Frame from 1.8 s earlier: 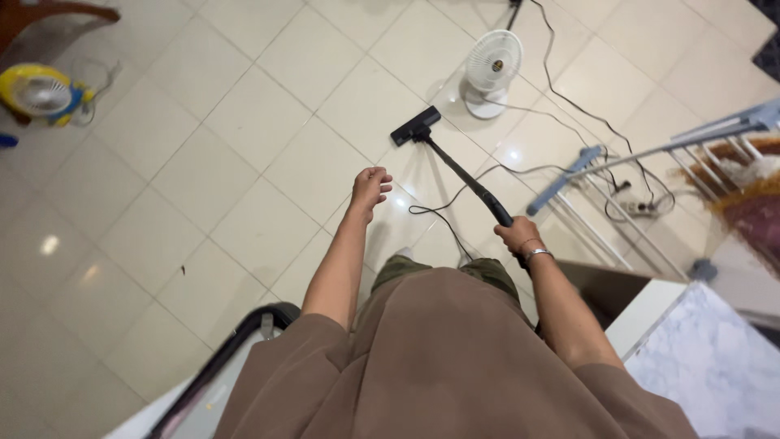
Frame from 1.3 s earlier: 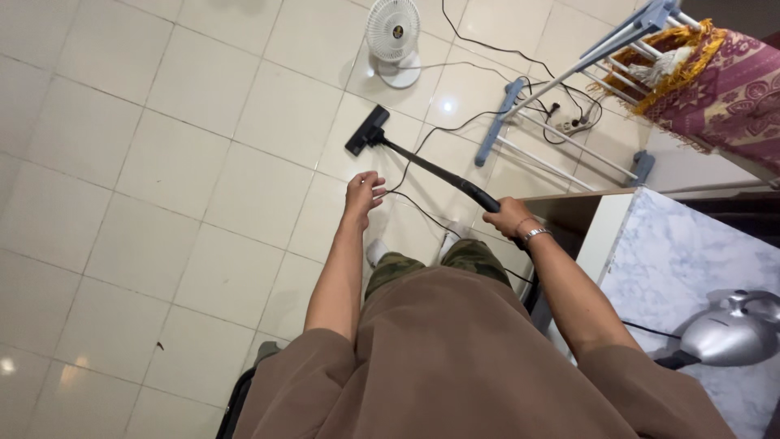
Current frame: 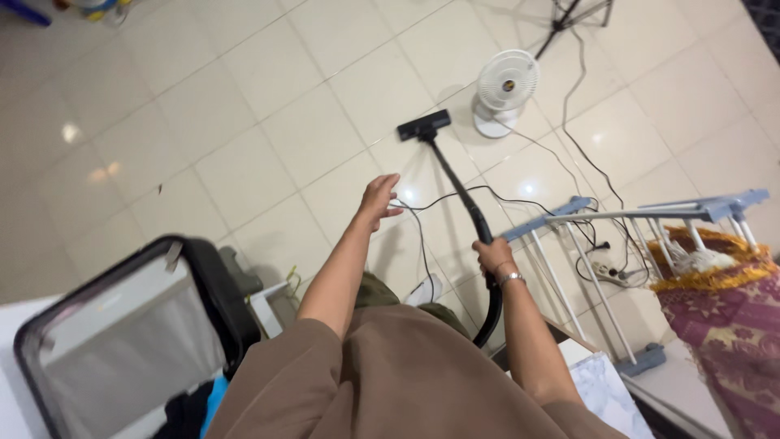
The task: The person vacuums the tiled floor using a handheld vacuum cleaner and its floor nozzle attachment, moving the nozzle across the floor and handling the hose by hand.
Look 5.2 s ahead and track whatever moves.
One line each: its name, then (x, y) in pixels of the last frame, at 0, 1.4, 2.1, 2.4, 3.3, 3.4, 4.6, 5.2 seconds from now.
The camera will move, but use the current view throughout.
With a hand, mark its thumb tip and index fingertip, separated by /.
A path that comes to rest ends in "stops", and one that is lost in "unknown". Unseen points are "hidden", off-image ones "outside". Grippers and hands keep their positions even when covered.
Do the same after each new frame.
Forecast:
black vacuum wand with floor nozzle and hose: (456, 183) (444, 160) (459, 202) (449, 186) (429, 163) (425, 172) (407, 161) (397, 185)
left hand: (396, 176)/(395, 175) (360, 174)/(363, 175) (424, 199)/(425, 198) (419, 189)/(420, 188) (355, 166)/(358, 165) (354, 188)/(357, 187) (353, 181)/(357, 179) (326, 200)/(332, 196)
right hand: (474, 243)/(480, 253) (465, 215)/(470, 223) (487, 270)/(494, 278) (471, 251)/(477, 259) (444, 212)/(450, 220) (445, 224)/(452, 232) (426, 211)/(434, 221) (421, 234)/(428, 242)

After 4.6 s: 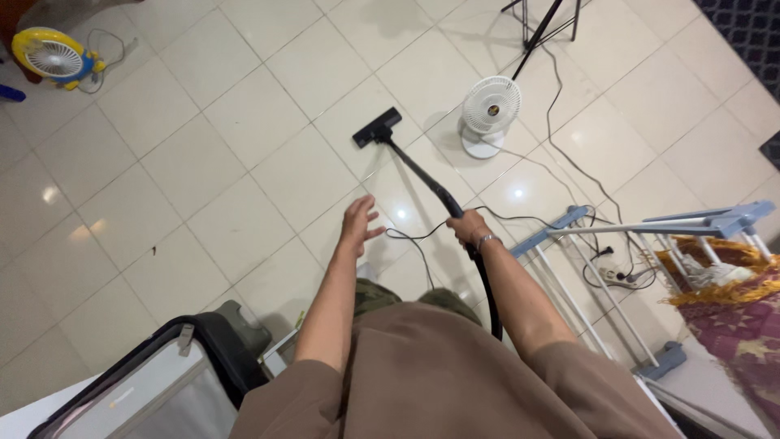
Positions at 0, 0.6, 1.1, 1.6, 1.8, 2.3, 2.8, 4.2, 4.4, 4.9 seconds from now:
black vacuum wand with floor nozzle and hose: (422, 174) (416, 200) (431, 225) (427, 196) (425, 184) (438, 198) (463, 228) (487, 271) (522, 309) (573, 356)
left hand: (371, 201)/(372, 198) (347, 224)/(350, 219) (393, 238)/(395, 236) (385, 213)/(387, 210) (358, 186)/(360, 182) (363, 191)/(363, 188) (429, 234)/(428, 229) (444, 252)/(444, 245) (481, 293)/(477, 283) (544, 381)/(540, 366)
right hand: (447, 221)/(456, 231) (446, 246)/(454, 253) (470, 287)/(479, 293) (458, 250)/(466, 256) (453, 235)/(461, 243) (470, 255)/(478, 263) (507, 293)/(516, 300) (517, 348)/(523, 353) (549, 392)/(552, 396) (564, 428)/outside

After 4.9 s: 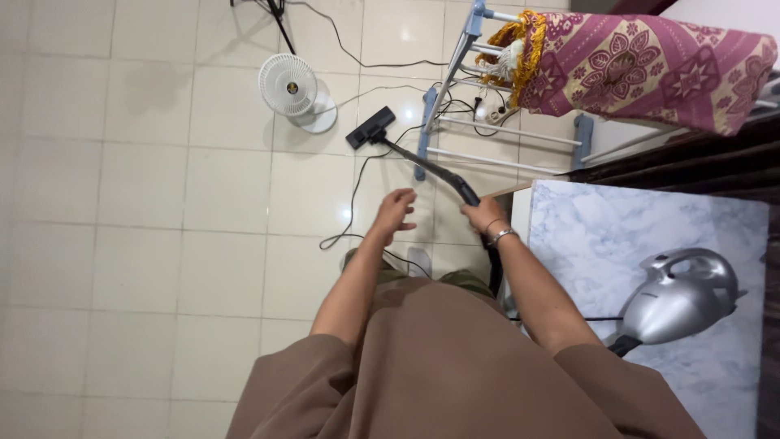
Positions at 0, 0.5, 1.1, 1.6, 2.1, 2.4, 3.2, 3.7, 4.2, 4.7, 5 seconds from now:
black vacuum wand with floor nozzle and hose: (422, 162) (429, 182) (518, 207) (545, 199) (532, 198) (496, 203) (295, 219) (266, 306) (314, 385) (313, 393) (283, 387)
silver handheld vacuum cleaner body: (680, 299) (680, 299) (680, 299) (664, 298) (697, 305) (702, 309) (428, 138) (347, 178) (359, 250) (337, 258) (342, 246)
left hand: (411, 194)/(411, 189) (451, 222)/(450, 229) (538, 221)/(534, 224) (560, 209)/(557, 218) (552, 209)/(546, 213) (517, 221)/(515, 225) (325, 221)/(324, 226) (303, 298)/(304, 301) (352, 375)/(358, 376) (351, 378)/(360, 381) (319, 369)/(327, 374)
right hand: (460, 210)/(471, 219) (437, 229)/(439, 232) (580, 271)/(588, 267) (709, 258)/(745, 260) (740, 258)/(775, 255) (762, 266)/outside (387, 151)/(402, 137) (323, 226)/(322, 220) (339, 316)/(348, 313) (326, 338)/(338, 334) (323, 313)/(332, 310)

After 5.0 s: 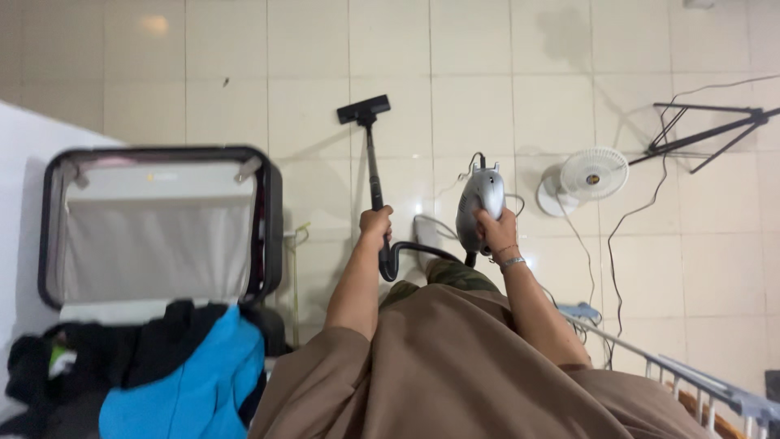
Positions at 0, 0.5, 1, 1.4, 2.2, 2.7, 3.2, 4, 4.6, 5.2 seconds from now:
black vacuum wand with floor nozzle and hose: (374, 174) (365, 187) (401, 216) (420, 214) (442, 192) (466, 176) (487, 155) (449, 189) (420, 209) (418, 178)
silver handheld vacuum cleaner body: (480, 210) (486, 198) (476, 228) (516, 241) (536, 227) (517, 216) (541, 213) (548, 225) (518, 211) (540, 180)
left hand: (392, 207)/(389, 216) (386, 234)/(384, 245) (397, 293)/(391, 289) (412, 270)/(409, 276) (437, 240)/(434, 243) (434, 233)/(424, 235) (455, 205)/(446, 207) (460, 253)/(457, 262) (440, 272)/(438, 280) (439, 230)/(438, 239)
right hand: (477, 212)/(480, 220) (481, 189)/(483, 197) (472, 221)/(475, 227) (507, 235)/(508, 242) (522, 224)/(520, 232) (498, 228)/(505, 231) (524, 224)/(521, 231) (532, 229)/(532, 235) (501, 220)/(505, 225) (523, 177)/(524, 186)

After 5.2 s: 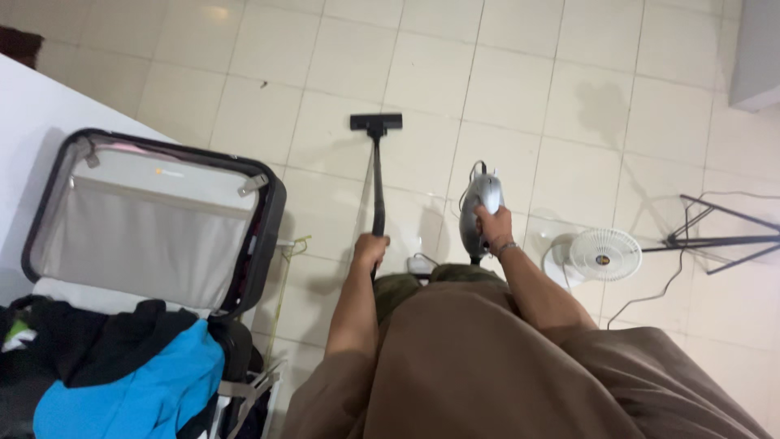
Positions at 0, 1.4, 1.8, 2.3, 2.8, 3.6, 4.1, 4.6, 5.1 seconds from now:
black vacuum wand with floor nozzle and hose: (378, 185) (432, 187) (428, 187) (354, 228) (325, 217) (419, 166) (435, 152) (410, 145) (404, 118)
silver handheld vacuum cleaner body: (481, 215) (488, 250) (503, 258) (442, 275) (408, 253) (463, 197) (491, 199) (461, 191) (447, 164)
left hand: (387, 240)/(384, 248) (426, 240)/(420, 244) (426, 248)/(417, 252) (356, 293)/(352, 300) (333, 275)/(330, 280) (434, 191)/(445, 209) (454, 184)/(477, 196) (413, 177)/(437, 180) (377, 208)/(382, 214)
right hand: (476, 208)/(477, 217) (482, 254)/(481, 261) (494, 257)/(493, 267) (426, 281)/(436, 279) (395, 264)/(406, 258) (442, 200)/(447, 205) (455, 214)/(485, 189) (416, 208)/(450, 173) (411, 165)/(438, 158)

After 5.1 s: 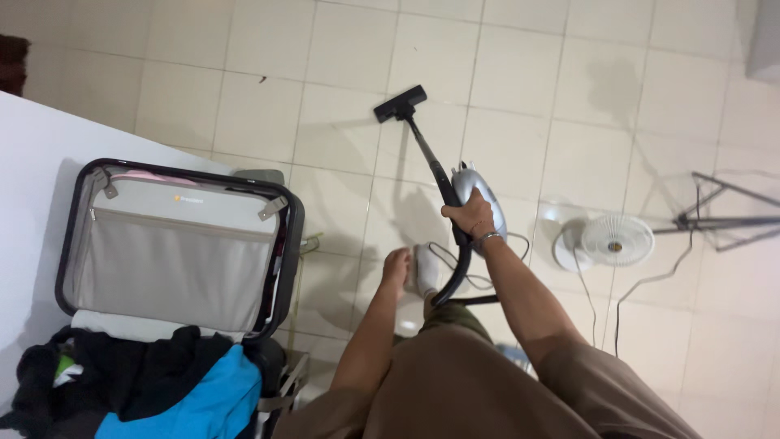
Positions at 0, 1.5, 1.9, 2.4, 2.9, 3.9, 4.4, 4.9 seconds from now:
black vacuum wand with floor nozzle and hose: (433, 161) (528, 191) (529, 147) (530, 164) (535, 195) (552, 125) (552, 61) (520, 5)
silver handheld vacuum cleaner body: (480, 207) (573, 263) (572, 222) (577, 231) (570, 278) (591, 191) (591, 135) (561, 73)
left hand: (407, 247)/(411, 251) (428, 246)/(429, 246) (435, 255)/(435, 257) (439, 255)/(440, 257) (430, 235)/(431, 234) (422, 165)/(422, 166) (449, 110)/(450, 116) (470, 92)/(470, 99)
right hand: (443, 211)/(468, 199) (543, 259)/(577, 245) (542, 219)/(566, 213) (542, 228)/(572, 215) (540, 263)/(574, 259) (555, 180)/(589, 177) (558, 123)/(587, 123) (528, 70)/(556, 68)

